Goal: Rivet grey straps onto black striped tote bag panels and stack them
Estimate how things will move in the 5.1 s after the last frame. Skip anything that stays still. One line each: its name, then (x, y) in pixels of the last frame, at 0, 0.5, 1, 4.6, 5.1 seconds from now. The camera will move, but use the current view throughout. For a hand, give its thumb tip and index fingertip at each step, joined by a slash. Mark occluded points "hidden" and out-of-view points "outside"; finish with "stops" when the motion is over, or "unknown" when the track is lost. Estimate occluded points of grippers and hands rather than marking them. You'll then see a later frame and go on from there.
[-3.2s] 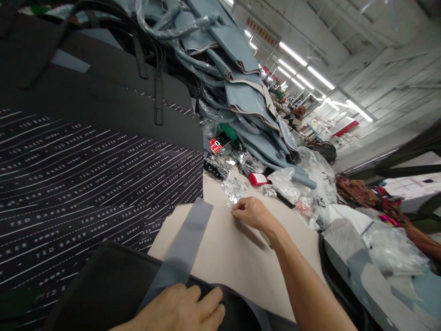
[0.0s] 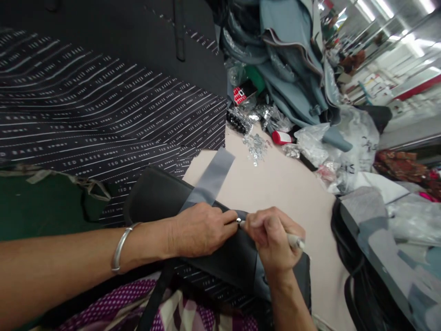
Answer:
black striped tote bag panel: (214, 256) (221, 251) (218, 254) hidden outside
black striped tote bag panel: (121, 74) (121, 74) (121, 74) (124, 87) (170, 91)
white-handled riveting tool: (276, 234) (240, 197) (266, 217) hidden hidden
left hand: (227, 235)/(230, 231) (225, 233)/(228, 230) (226, 233)/(227, 230) (103, 6)/outside unknown
right hand: (269, 214)/(255, 225) (218, 180)/(215, 200) (261, 189)/(248, 204) unknown

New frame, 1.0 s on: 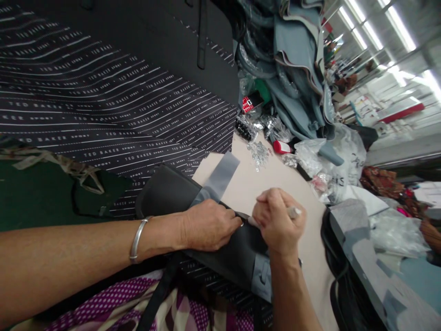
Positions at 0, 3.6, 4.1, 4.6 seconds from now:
black striped tote bag panel: (215, 253) hidden (391, 282) (391, 282)
black striped tote bag panel: (134, 69) (148, 93) (190, 104) (199, 240)
white-handled riveting tool: (276, 217) hidden hidden outside
left hand: (230, 232)/(231, 229) (139, 11)/outside unknown

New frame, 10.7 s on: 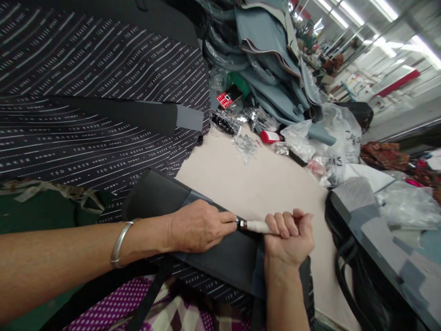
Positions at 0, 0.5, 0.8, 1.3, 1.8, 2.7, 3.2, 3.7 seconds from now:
black striped tote bag panel: (217, 257) (211, 218) (211, 247) (176, 275) (175, 274) (241, 321) outside outside
white-handled riveting tool: (265, 227) (261, 220) (268, 237) (237, 194) (254, 207) (274, 327) outside hidden
small metal washer: (237, 222) (238, 221) (235, 220) hidden hidden (238, 219) outside hidden
left hand: (224, 234)/(233, 229) (224, 235)/(232, 229) (223, 233)/(227, 230) (223, 231)/(223, 231) (221, 233)/(221, 232) (228, 224)/(240, 224) unknown
right hand: (311, 211)/(298, 215) (302, 200)/(285, 211) (253, 216)/(242, 228) (214, 175)/(211, 197) (236, 188)/(229, 207) (256, 309)/(259, 275) outside outside/(428, 322)

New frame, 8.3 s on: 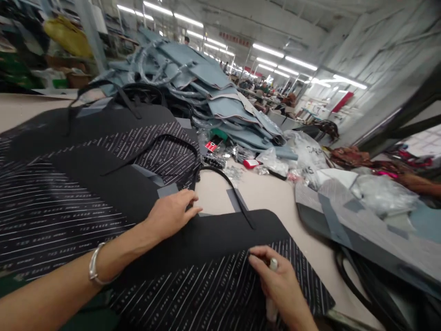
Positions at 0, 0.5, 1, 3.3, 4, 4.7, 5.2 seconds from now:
black striped tote bag panel: (214, 271) (215, 270) (214, 264) (221, 255) (218, 247) (210, 243) (213, 255)
white-handled riveting tool: (273, 285) (266, 267) (264, 265) (321, 311) (267, 209) (241, 184) (250, 215)
small metal washer: hidden hidden hidden hidden hidden (228, 183) (235, 210)
left hand: (200, 209)/(197, 203) (215, 231)/(217, 216) (228, 236)/(227, 237) (199, 258)/(208, 254) (223, 238)/(232, 232) (220, 245)/(230, 233) (219, 241)/(227, 236)
right hand: (250, 254)/(250, 255) (241, 245)/(239, 245) (241, 249)/(239, 251) (284, 288)/(266, 283) (250, 196)/(248, 196) (232, 185)/(228, 183) (236, 213)/(233, 210)

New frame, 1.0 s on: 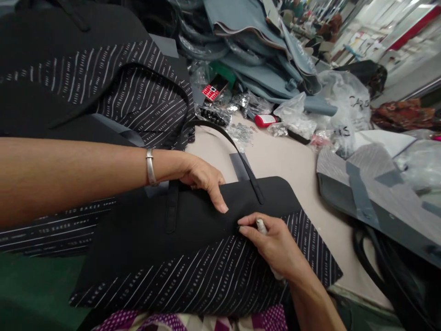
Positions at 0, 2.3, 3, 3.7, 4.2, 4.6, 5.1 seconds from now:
black striped tote bag panel: (203, 248) (214, 237) (212, 222) (204, 215) (206, 230) (207, 238) (206, 238)
white-handled riveting tool: (269, 248) (335, 306) (280, 180) (248, 146) (257, 188) (250, 201) (250, 198)
small metal washer: hidden hidden hidden (231, 145) (236, 181) (226, 198) (227, 198)
left hand: (224, 216)/(223, 214) (178, 248)/(194, 241) (219, 212)/(231, 205) (216, 219)/(229, 206) (214, 216)/(224, 210) (216, 216)/(223, 210) (216, 216)/(225, 207)
right hand: (241, 227)/(238, 228) (289, 273)/(267, 263) (258, 163)/(255, 163) (236, 148)/(231, 145) (237, 185)/(233, 180) (231, 199)/(225, 197) (233, 198)/(223, 198)

